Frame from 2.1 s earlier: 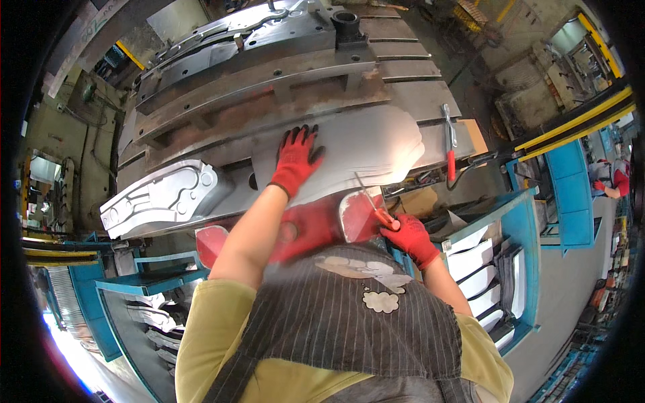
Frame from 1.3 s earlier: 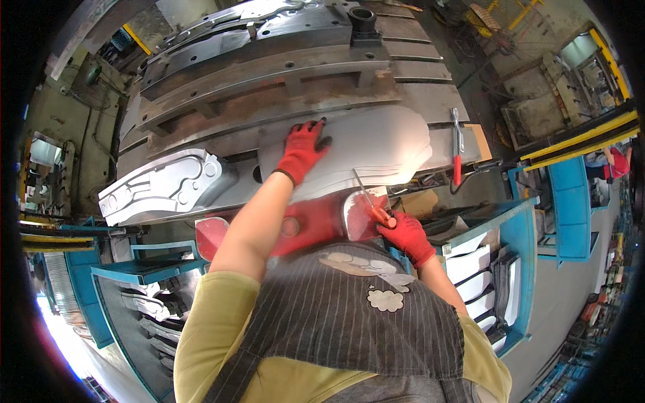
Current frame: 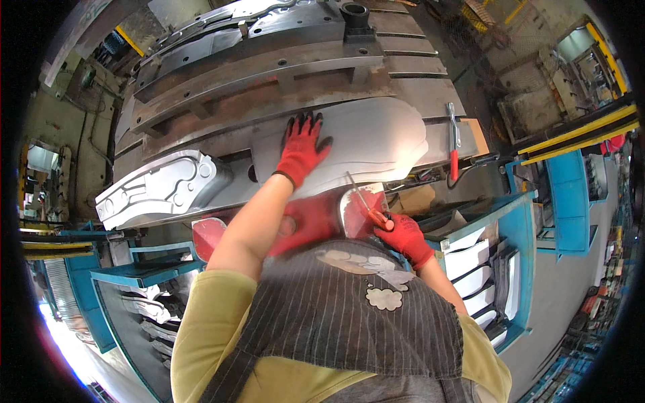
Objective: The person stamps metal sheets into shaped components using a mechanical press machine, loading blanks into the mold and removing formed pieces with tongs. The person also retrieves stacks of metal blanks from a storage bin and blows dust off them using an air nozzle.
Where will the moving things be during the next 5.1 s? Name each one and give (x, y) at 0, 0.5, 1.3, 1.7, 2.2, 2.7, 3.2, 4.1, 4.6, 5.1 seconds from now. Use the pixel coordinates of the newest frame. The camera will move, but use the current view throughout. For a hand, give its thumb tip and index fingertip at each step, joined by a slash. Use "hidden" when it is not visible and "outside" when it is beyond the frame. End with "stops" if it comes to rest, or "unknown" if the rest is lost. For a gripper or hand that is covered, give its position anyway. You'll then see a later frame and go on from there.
orange air blow gun: (378, 218) (389, 216) (411, 213) (406, 221) (402, 221) (419, 212) (443, 200) (489, 158) stops
red-handled metal tongs: (453, 141) (453, 141) (453, 141) (453, 141) (453, 141) (453, 141) (453, 141) (453, 141) (439, 147) (436, 155)
left hand: (329, 144)/(317, 119) (331, 146)/(318, 119) (326, 151)/(315, 124) (330, 153)/(324, 128) (339, 161)/(334, 131) (343, 172)/(337, 136) (338, 170)/(337, 136) (286, 204)/(271, 178) (303, 195)/(296, 169) (309, 168)/(331, 172)
right hand: (375, 232)/(384, 222) (385, 229)/(394, 221) (403, 225)/(409, 220) (402, 230)/(410, 228) (393, 234)/(403, 230) (408, 225)/(415, 222) (427, 208)/(436, 200) (460, 157)/(472, 155) (431, 185)/(438, 173) (432, 197)/(445, 180)

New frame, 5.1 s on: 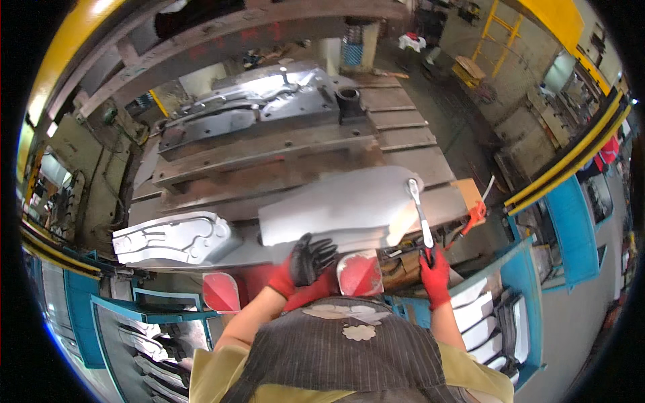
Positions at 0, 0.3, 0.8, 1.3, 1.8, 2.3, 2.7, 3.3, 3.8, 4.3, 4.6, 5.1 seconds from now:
red-handled metal tongs: (422, 220) (423, 221) (322, 109) (324, 104) (407, 226) hidden hidden hidden (451, 227) (318, 111) (313, 110) (317, 100)
sheet metal blank: (341, 204) (326, 199) (234, 103) (245, 97) (238, 101) (238, 101) (238, 101) (238, 101) (238, 101) (238, 101) (232, 98) (236, 95)
left hand: (310, 236)/(329, 240) (291, 222)/(296, 213) (193, 117)/(201, 113) (226, 115)/(226, 120) (190, 164)/(185, 151) (229, 307)/(227, 300) (228, 308)/(226, 300) (229, 302)/(228, 295) (168, 293)/(162, 288) (231, 194)/(228, 180) (200, 127)/(222, 118) (225, 98)/(234, 96)
right hand: (421, 258)/(433, 241) (422, 262)/(432, 248) (330, 139)/(334, 135) (332, 126)/(327, 127) (399, 264)/(406, 251) (395, 273)/(397, 262) (390, 279)/(389, 271) (377, 282)/(375, 277) (432, 243)/(429, 238) (318, 131)/(322, 132) (317, 135)/(323, 134) (322, 131)/(328, 123)

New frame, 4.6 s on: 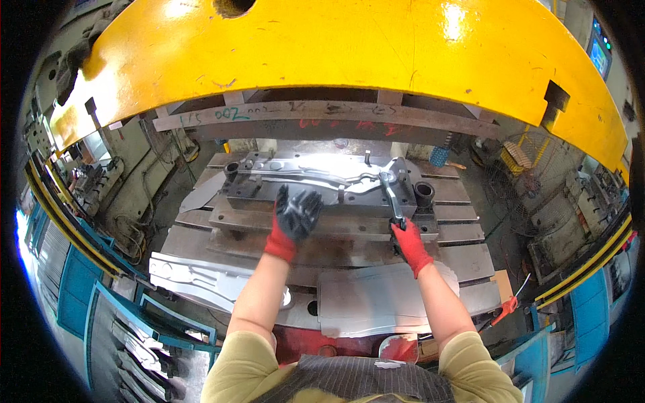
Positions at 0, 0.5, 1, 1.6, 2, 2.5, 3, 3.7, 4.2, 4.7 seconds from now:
red-handled metal tongs: (393, 201) (403, 195) (327, 308) (302, 321) (434, 314) (465, 306) (449, 303) (406, 200) (404, 270) hidden
sheet metal blank: (321, 170) (325, 167) (227, 260) (227, 285) (225, 281) (221, 285) stops
sheet metal blank: (383, 297) (383, 297) (383, 297) (383, 297) (383, 297) (398, 289) (363, 255) (323, 170) stops
left hand: (285, 190)/(307, 187) (310, 165)/(319, 167) (207, 268)/(211, 273) (218, 272)/(200, 255) (221, 274)/(207, 257) (370, 315)/(383, 321) (331, 273)/(338, 270) (298, 175)/(306, 180) (311, 184)/(305, 181) (196, 315)/(195, 313)
right hand: (393, 226)/(397, 225) (403, 226)/(407, 219) (350, 338)/(347, 321) (324, 346)/(323, 334) (431, 334)/(426, 331) (455, 335)/(465, 328) (440, 333)/(443, 325) (404, 220)/(401, 220) (403, 306)/(400, 298) (424, 359)/(427, 354)

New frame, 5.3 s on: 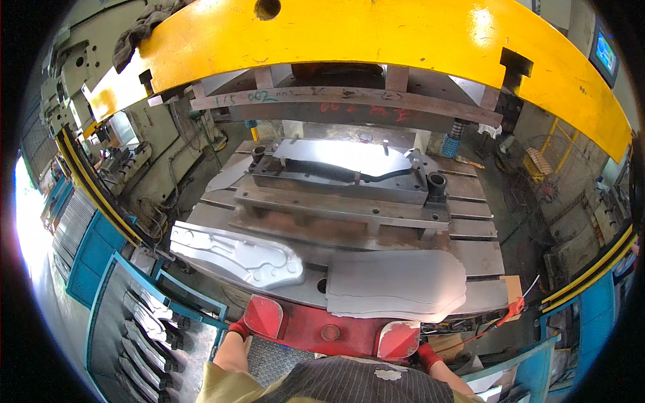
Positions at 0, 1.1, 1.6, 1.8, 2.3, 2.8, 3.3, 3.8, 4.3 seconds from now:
red-handled metal tongs: hidden (479, 322) (406, 188) (405, 186) (409, 193) (310, 292) (307, 292) (369, 290) (456, 299)
sheet metal blank: (343, 157) (343, 157) (343, 157) (342, 157) (338, 155) (230, 247) (239, 253) stops
left hand: (247, 329)/(251, 323) (212, 317)/(210, 312) (287, 208)/(295, 196) (296, 174)/(313, 171) (318, 153)/(323, 157) (206, 250)/(209, 244) (219, 241)/(202, 227) (234, 243)/(228, 228) (366, 295)/(378, 296)
right hand: (407, 348)/(409, 346) (459, 333)/(455, 331) (402, 209)/(407, 211) (401, 211)/(406, 210) (407, 225)/(413, 217) (340, 320)/(336, 297) (329, 323)/(327, 303) (379, 324)/(381, 316) (444, 325)/(451, 321)

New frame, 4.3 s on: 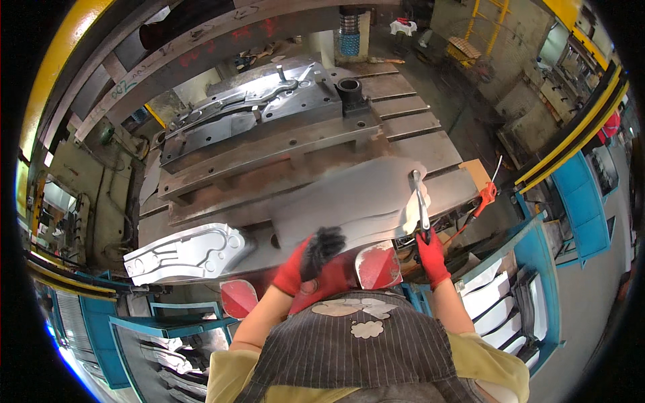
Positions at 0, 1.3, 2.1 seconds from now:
red-handled metal tongs: (421, 205) (320, 102) (419, 263)
sheet metal blank: (349, 199) (242, 104) (243, 102)
left hand: (319, 236)/(334, 231) (214, 120)/(220, 123) (163, 293)/(159, 290)
right hand: (419, 236)/(426, 229) (330, 122)/(326, 126) (420, 279)/(422, 281)

